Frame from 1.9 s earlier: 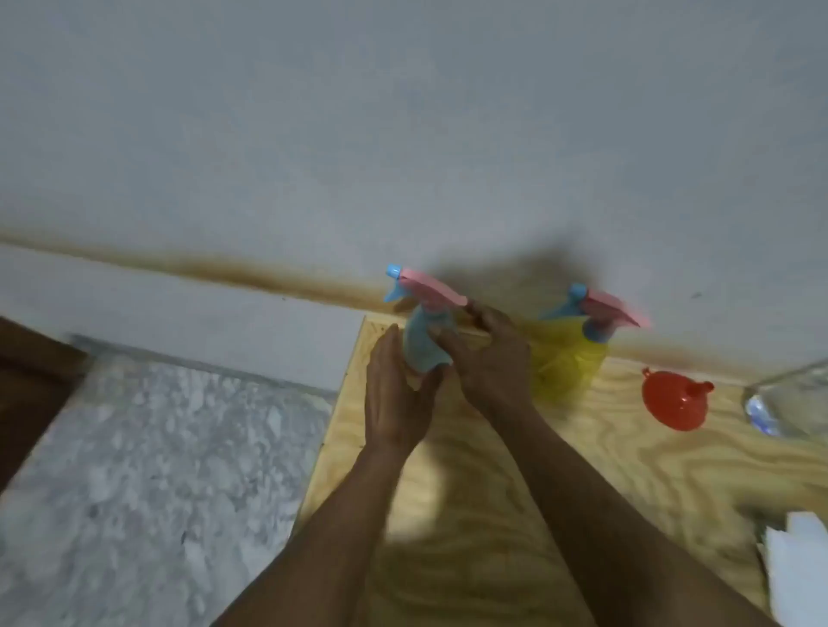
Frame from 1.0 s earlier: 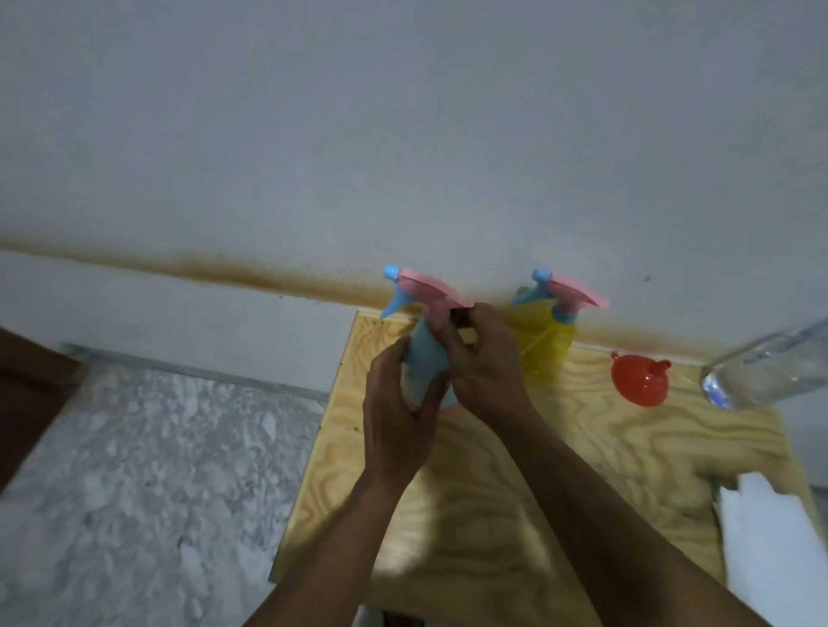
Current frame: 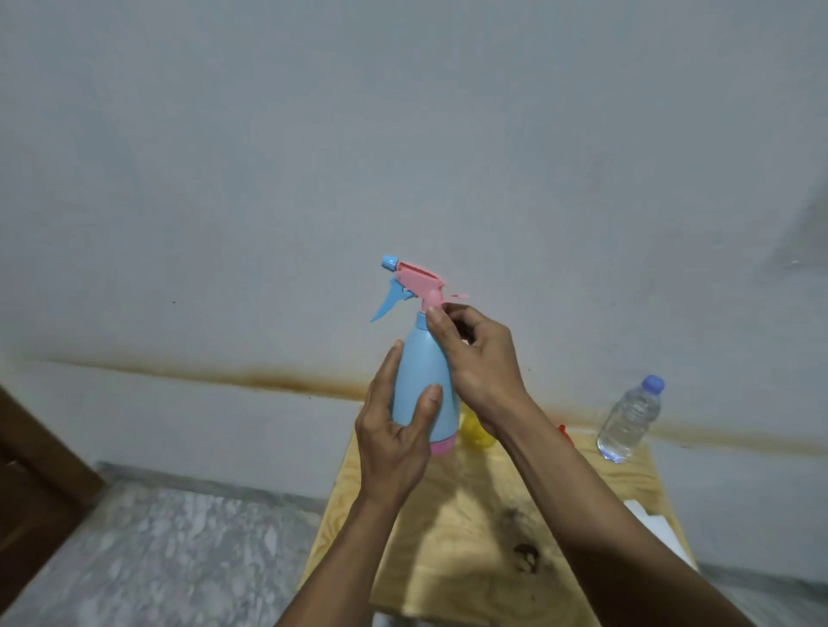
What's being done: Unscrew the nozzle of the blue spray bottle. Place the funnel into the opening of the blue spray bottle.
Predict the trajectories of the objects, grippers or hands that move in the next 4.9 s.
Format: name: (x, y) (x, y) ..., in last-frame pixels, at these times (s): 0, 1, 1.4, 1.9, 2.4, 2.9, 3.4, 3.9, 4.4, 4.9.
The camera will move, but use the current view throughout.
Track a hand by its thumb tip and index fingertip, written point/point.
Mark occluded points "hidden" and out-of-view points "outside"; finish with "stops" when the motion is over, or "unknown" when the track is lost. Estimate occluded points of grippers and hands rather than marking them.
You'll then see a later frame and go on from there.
blue spray bottle body: (424, 383) (413, 360) (403, 355) (391, 350) (390, 354) (375, 379) (379, 441) (411, 499) (418, 528) (419, 525)
pink and blue spray nozzle: (418, 282) (426, 261) (420, 255) (398, 254) (384, 252) (394, 240) (514, 360) (466, 487) (461, 501) (463, 504)
left hand: (433, 385)/(396, 342) (405, 347)/(390, 316) (392, 341)/(382, 311) (389, 336)/(371, 304) (385, 338)/(366, 309) (383, 379)/(354, 336) (391, 439)/(362, 402) (427, 499)/(399, 467) (432, 534)/(410, 500) (441, 531)/(410, 496)
right hand: (430, 307)/(425, 319) (421, 288)/(418, 290) (406, 280)/(407, 286) (400, 276)/(400, 280) (396, 269)/(398, 268) (390, 269)/(396, 271) (504, 387)/(509, 391) (474, 497)/(475, 522) (466, 508)/(468, 522) (501, 479)/(513, 481)

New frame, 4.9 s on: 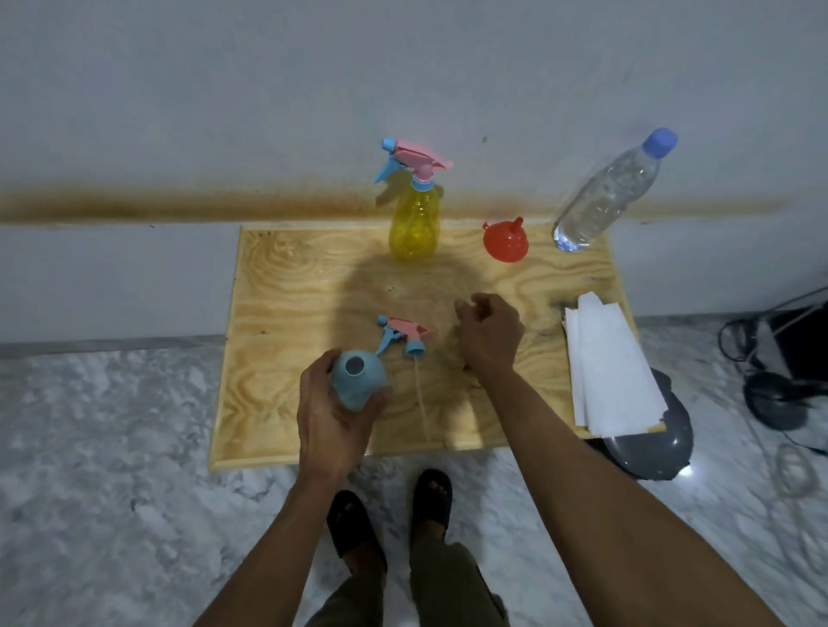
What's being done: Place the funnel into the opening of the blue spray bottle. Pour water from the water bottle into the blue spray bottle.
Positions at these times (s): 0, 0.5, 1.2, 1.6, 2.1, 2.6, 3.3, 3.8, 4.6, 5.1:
red funnel: (506, 240) (509, 233) (463, 251) (383, 320) (360, 351) stops
clear plastic water bottle: (609, 195) (609, 195) (609, 195) (609, 195) (609, 195) (609, 195) (609, 195) (622, 191) (597, 227) (527, 349)
blue bottle cap: (660, 142) (660, 142) (660, 142) (660, 142) (660, 142) (660, 142) (660, 142) (668, 141) (652, 170) (574, 313)
left hand: (389, 388)/(339, 351) (393, 374)/(357, 353) (399, 378)/(361, 347) (388, 387)/(347, 353) (383, 395)/(354, 360) (386, 406)/(339, 362) (581, 300)/(556, 271) (646, 191)/(599, 189) (629, 236)/(588, 200) (568, 357)/(509, 316)
right hand: (458, 302)/(471, 300) (490, 240)/(525, 224) (447, 253)/(478, 227) (371, 356)/(411, 299) (351, 395)/(391, 325) (380, 408)/(415, 327) (675, 209)/(687, 205) (657, 145)/(673, 133) (640, 184)/(648, 164) (549, 332)/(560, 300)

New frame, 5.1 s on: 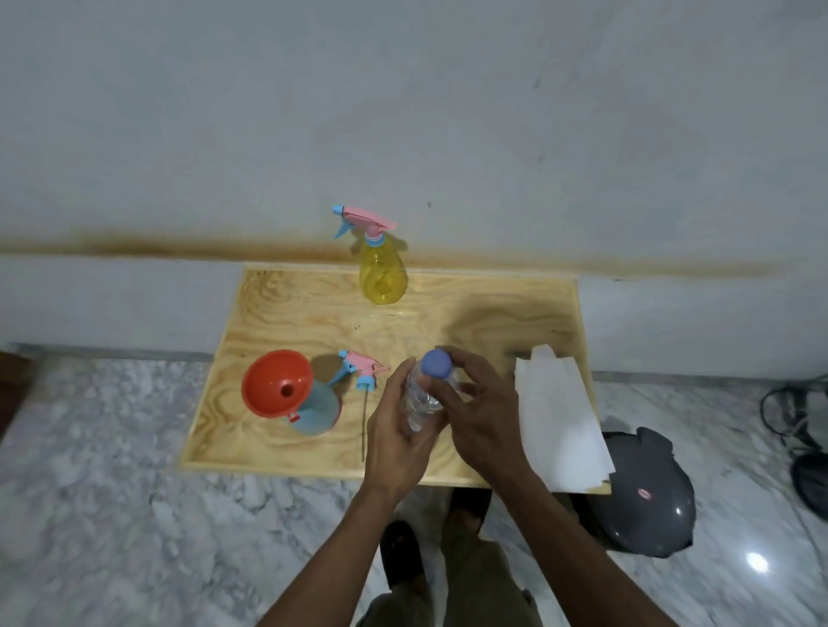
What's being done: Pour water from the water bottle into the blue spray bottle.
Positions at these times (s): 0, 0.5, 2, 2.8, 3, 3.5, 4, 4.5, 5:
clear plastic water bottle: (426, 392) (422, 408) (420, 406) (428, 404) (429, 403) (430, 401) (433, 404) (429, 394) (391, 385)
blue bottle cap: (436, 363) (431, 386) (432, 380) (493, 344) (493, 399) (485, 424) stops
left hand: (443, 402)/(409, 360) (447, 422)/(416, 371) (446, 422)/(409, 372) (449, 422)/(416, 375) (450, 423)/(415, 376) (448, 423)/(416, 376) (450, 429)/(406, 373) (310, 393)/(229, 386) (310, 397)/(241, 368)
right hand: (425, 378)/(437, 350) (415, 400)/(436, 375) (424, 393)/(425, 361) (481, 358)/(493, 329) (484, 410)/(493, 393) (482, 432)/(485, 418) (420, 430)/(440, 387) (395, 420)/(430, 375) (359, 418)/(382, 356)

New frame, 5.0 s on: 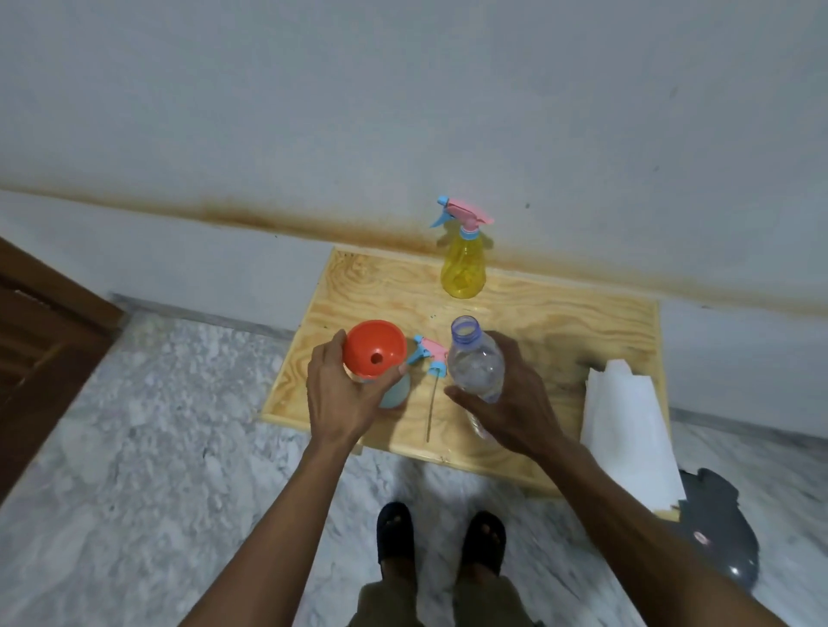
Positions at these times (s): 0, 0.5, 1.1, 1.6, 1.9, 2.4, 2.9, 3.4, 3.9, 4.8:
clear plastic water bottle: (476, 368) (455, 360) (452, 359) (454, 359) (455, 360) (455, 358) (455, 358) (449, 367) (471, 366) (518, 383)
left hand: (405, 365)/(343, 330) (386, 380)/(358, 319) stops
right hand: (449, 391)/(477, 338) (442, 387)/(448, 326) (449, 382)/(445, 329) (455, 384)/(448, 331) (457, 383)/(447, 330) (459, 380)/(446, 326) (460, 379)/(446, 323) (453, 389)/(447, 336) (441, 380)/(480, 337) (495, 386)/(540, 361)

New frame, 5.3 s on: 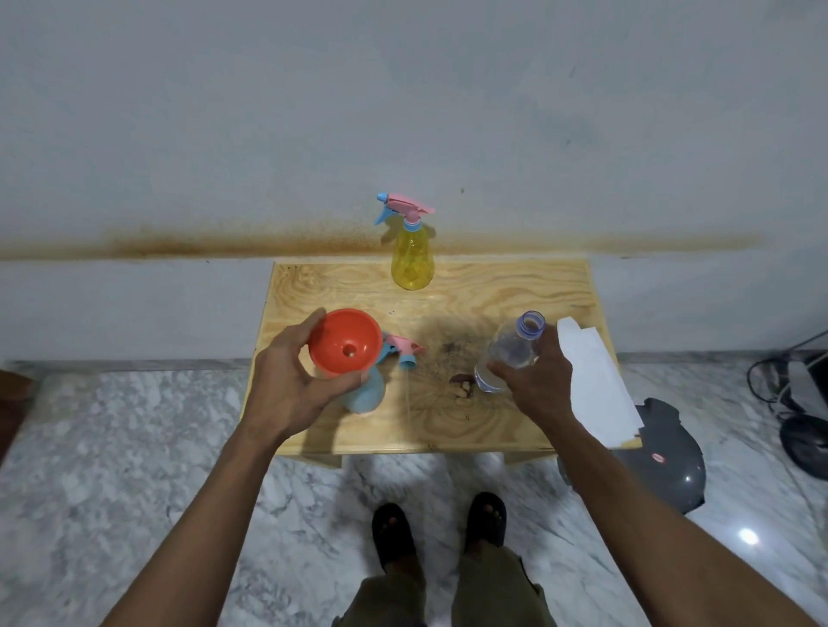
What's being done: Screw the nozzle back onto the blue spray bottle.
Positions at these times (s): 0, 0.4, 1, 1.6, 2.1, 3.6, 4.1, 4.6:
blue spray bottle body: (364, 390) (364, 390) (364, 390) (364, 390) (364, 390) (355, 313) (359, 396) (276, 339)
pink and blue spray nozzle: (401, 348) (401, 348) (401, 348) (401, 348) (399, 344) outside (339, 140) (233, 123)
red funnel: (345, 341) (453, 369) (466, 377) (467, 375) hidden (448, 393) stops
left hand: (367, 376)/(322, 306) (458, 398)/(447, 335) (459, 402)/(465, 350) (487, 386)/(462, 343) (383, 392)/(335, 360) (373, 324)/(304, 255) (381, 419)/(296, 331) (274, 362)/(196, 247)
right hand: (491, 363)/(521, 331) (498, 369)/(526, 330) (503, 371)/(525, 337) (513, 386)/(559, 338) (404, 343)/(414, 339) outside (327, 239)/(386, 157) (208, 206)/(280, 91)

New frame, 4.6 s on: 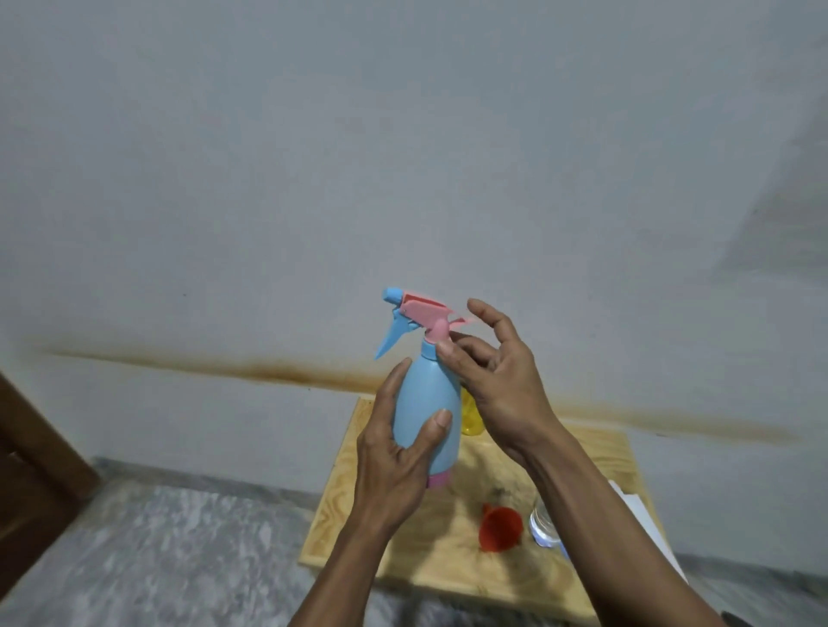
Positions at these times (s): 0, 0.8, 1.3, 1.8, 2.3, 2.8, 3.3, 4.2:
blue spray bottle body: (428, 414) (429, 388) (430, 384) (431, 375) (434, 367) (429, 365) (427, 372) (406, 498)
pink and blue spray nozzle: (422, 313) (450, 287) (460, 287) (460, 274) (443, 268) (435, 261) (440, 272) (435, 401)
left hand: (444, 413)/(409, 362) (446, 389)/(412, 332) (446, 379)/(410, 326) (443, 361)/(412, 318) (443, 347)/(418, 309) (438, 348)/(412, 310) (439, 359)/(411, 318) (414, 481)/(400, 441)
right hand: (436, 345)/(460, 308) (444, 321)/(440, 311) (433, 319)/(434, 312) (446, 307)/(435, 306) (445, 297)/(441, 290) (439, 289)/(435, 292) (442, 298)/(434, 304) (421, 397)/(411, 417)

